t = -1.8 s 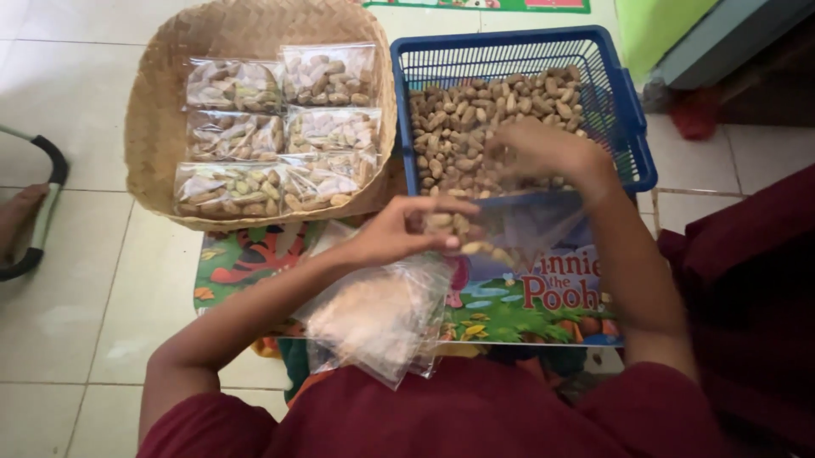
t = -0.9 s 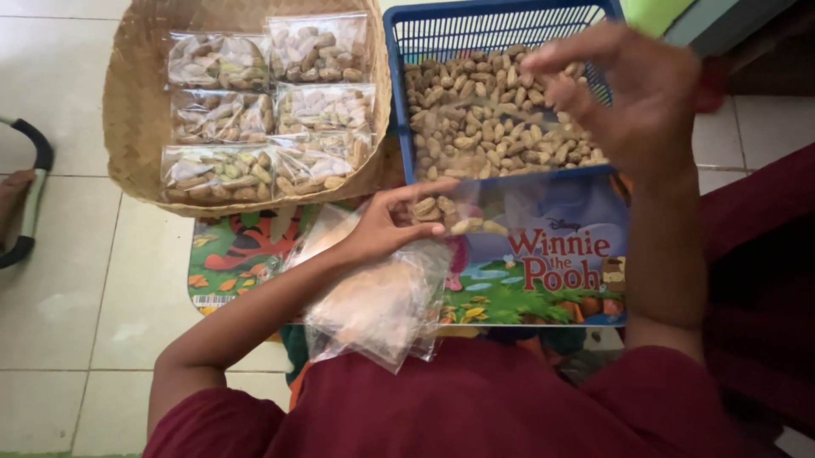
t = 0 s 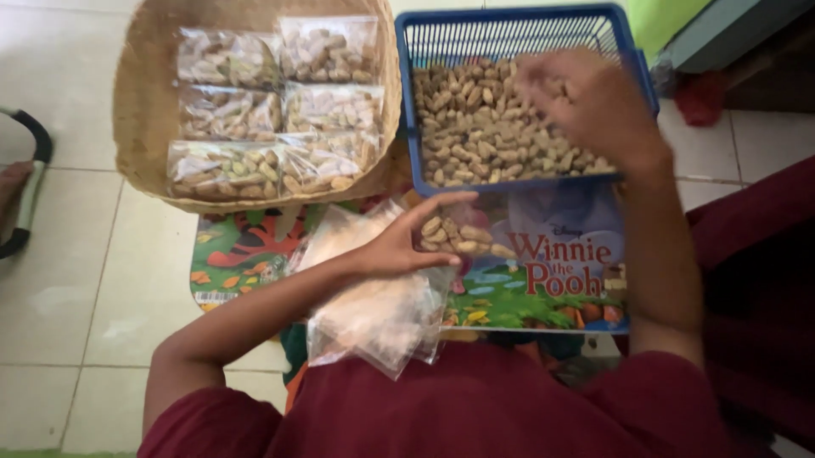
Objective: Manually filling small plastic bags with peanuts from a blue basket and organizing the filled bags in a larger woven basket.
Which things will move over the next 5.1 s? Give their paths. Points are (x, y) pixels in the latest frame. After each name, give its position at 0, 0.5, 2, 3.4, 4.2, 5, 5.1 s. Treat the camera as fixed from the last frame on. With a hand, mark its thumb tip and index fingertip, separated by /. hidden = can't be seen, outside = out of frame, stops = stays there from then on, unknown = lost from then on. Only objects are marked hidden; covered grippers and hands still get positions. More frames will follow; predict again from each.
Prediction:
clear plastic bag of peanuts: (474, 214) (479, 212) (477, 218) (485, 219) (486, 225) (477, 96) (477, 99)
left hand: (460, 264)/(472, 192) (463, 265)/(472, 195) (464, 270)/(480, 200) (466, 251)/(485, 200) (464, 253)/(476, 233) (462, 158)/(462, 65) (467, 168)/(465, 66)
right hand: (528, 96)/(528, 77) (514, 80)/(508, 64) (526, 87)/(507, 67) (509, 142)/(518, 129) (513, 131)/(515, 119) (510, 133)/(520, 130) (511, 134)/(520, 129)

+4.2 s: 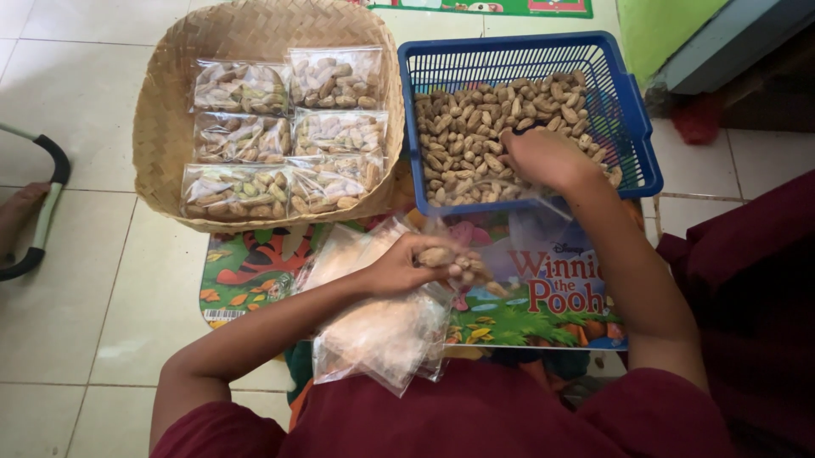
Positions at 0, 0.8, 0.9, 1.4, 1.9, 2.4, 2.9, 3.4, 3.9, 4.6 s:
clear plastic bag of peanuts: (481, 242) (469, 121) (468, 124) (464, 121) (463, 123) (468, 128) (475, 137) (477, 138) (485, 155) (469, 233)
left hand: (461, 269)/(472, 250) (455, 178)/(454, 92) (461, 187)/(457, 93) (454, 182)/(451, 93) (454, 185)/(451, 90) (460, 198)/(462, 97) (460, 220)/(473, 113) (460, 222)/(476, 118) (466, 204)/(481, 125) (452, 269)/(468, 207)
right hand: (507, 152)/(509, 141) (504, 154)/(514, 151) (505, 155)/(514, 150) (501, 158)/(512, 149) (498, 156)/(513, 152) (503, 158)/(509, 149) (511, 157)/(521, 162) (511, 164)/(524, 171) (520, 148)/(524, 153) (545, 211)/(542, 184)

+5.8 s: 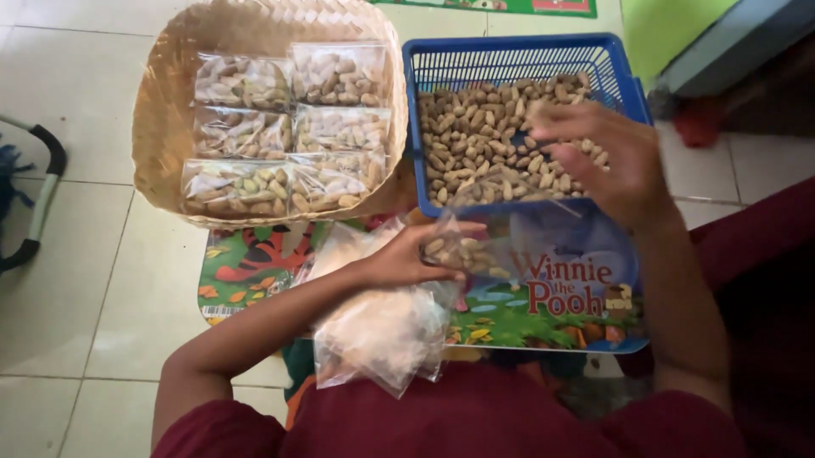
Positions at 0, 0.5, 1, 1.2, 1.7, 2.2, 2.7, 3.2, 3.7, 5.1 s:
clear plastic bag of peanuts: (484, 235) (489, 241) (487, 236) (488, 236) (488, 235) (473, 193) (455, 162) (454, 168) stops
left hand: (463, 283)/(479, 232) (468, 285)/(487, 235) (467, 283)/(485, 235) (467, 282)/(486, 235) (468, 285)/(486, 235) (459, 248)/(475, 196) (422, 205)/(443, 172) (419, 218)/(436, 156) (419, 219)/(438, 157) (386, 182)/(437, 158)
right hand: (547, 154)/(537, 134) (515, 135)/(511, 126) (511, 174)/(505, 157) (511, 180)/(508, 162) (509, 161)/(502, 149) (508, 163)/(502, 148) (516, 170)/(506, 148) (508, 171)/(501, 156) (511, 171)/(507, 152) (516, 173)/(506, 156)

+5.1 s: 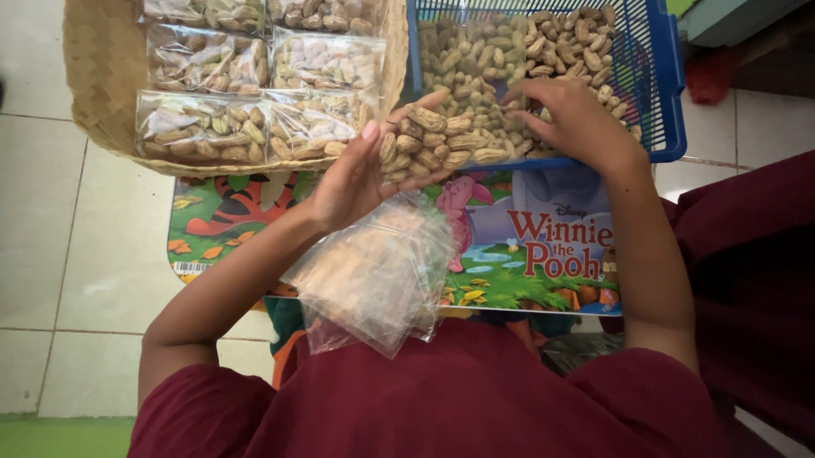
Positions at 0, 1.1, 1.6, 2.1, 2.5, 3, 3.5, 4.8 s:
clear plastic bag of peanuts: (458, 112) (482, 170) (485, 191) (483, 184) (484, 183) (484, 184) (484, 182) (442, 123)
left hand: (379, 124)/(438, 97) (446, 242)/(479, 159) (443, 244)/(482, 189) (449, 239)/(483, 178) (451, 241)/(483, 177) (447, 233)/(478, 172) (453, 239)/(485, 176) (442, 178)/(438, 116)
right hand: (520, 120)/(509, 99) (548, 82)/(554, 45) (498, 131)/(495, 111) (592, 73)/(581, 47) (518, 71)/(517, 45) (513, 130)/(502, 105) (609, 44)/(649, 20) (461, 164)/(461, 133)

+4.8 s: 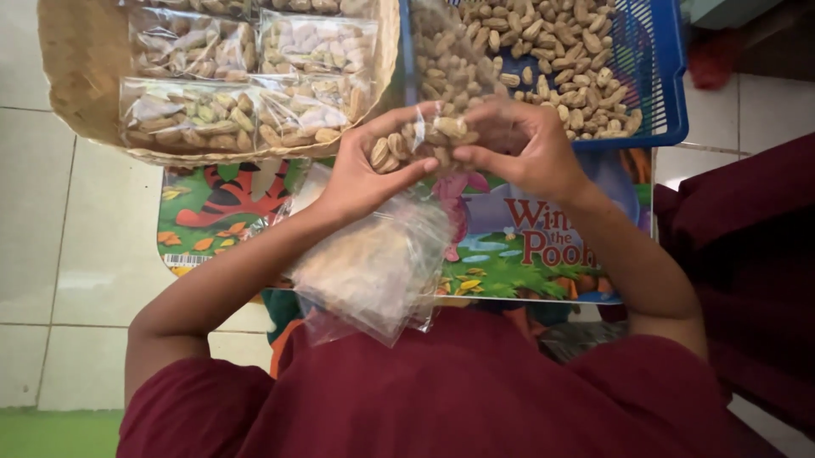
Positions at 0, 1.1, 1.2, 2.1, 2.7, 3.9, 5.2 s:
clear plastic bag of peanuts: (439, 112) (452, 134) (453, 134) (445, 130) (442, 131) (466, 170) (474, 181)
left hand: (439, 168)/(435, 104) (417, 149)/(449, 118) (417, 151)/(451, 121) (395, 137)/(443, 118) (390, 137)/(449, 117) (450, 234)/(473, 159) (449, 245)/(480, 168)
right hand: (459, 154)/(459, 122) (480, 158)/(472, 129) (478, 157)/(473, 136) (471, 178)/(466, 116) (472, 178)/(466, 117) (495, 124)/(496, 92) (543, 102)/(547, 83)

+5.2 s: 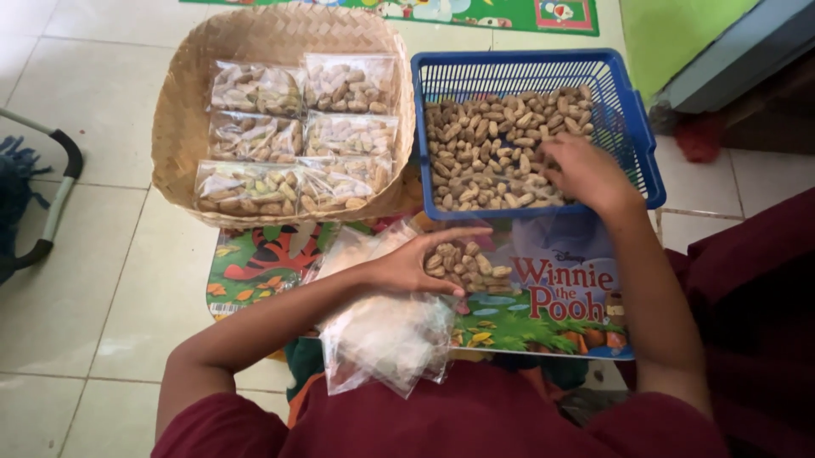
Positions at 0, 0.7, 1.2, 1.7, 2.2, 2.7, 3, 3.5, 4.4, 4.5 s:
clear plastic bag of peanuts: (481, 242) (484, 246) (487, 248) (485, 248) (487, 248) (485, 247) (486, 246) (487, 247) (475, 217) (474, 204)
left hand: (463, 299)/(486, 231) (462, 301)/(487, 231) (465, 302)/(488, 233) (461, 301)/(485, 233) (464, 302)/(488, 234) (462, 300)/(487, 232) (462, 299)/(487, 232) (463, 301)/(488, 234) (458, 251)/(482, 210) (463, 238)/(488, 198)
right hand: (543, 176)/(545, 160) (548, 143)/(550, 124) (525, 176)/(523, 154) (535, 182)/(533, 168) (535, 175)/(531, 165) (535, 183)/(534, 166) (534, 176)/(529, 162) (528, 175)/(522, 166) (533, 180)/(519, 162) (534, 179)/(518, 158)

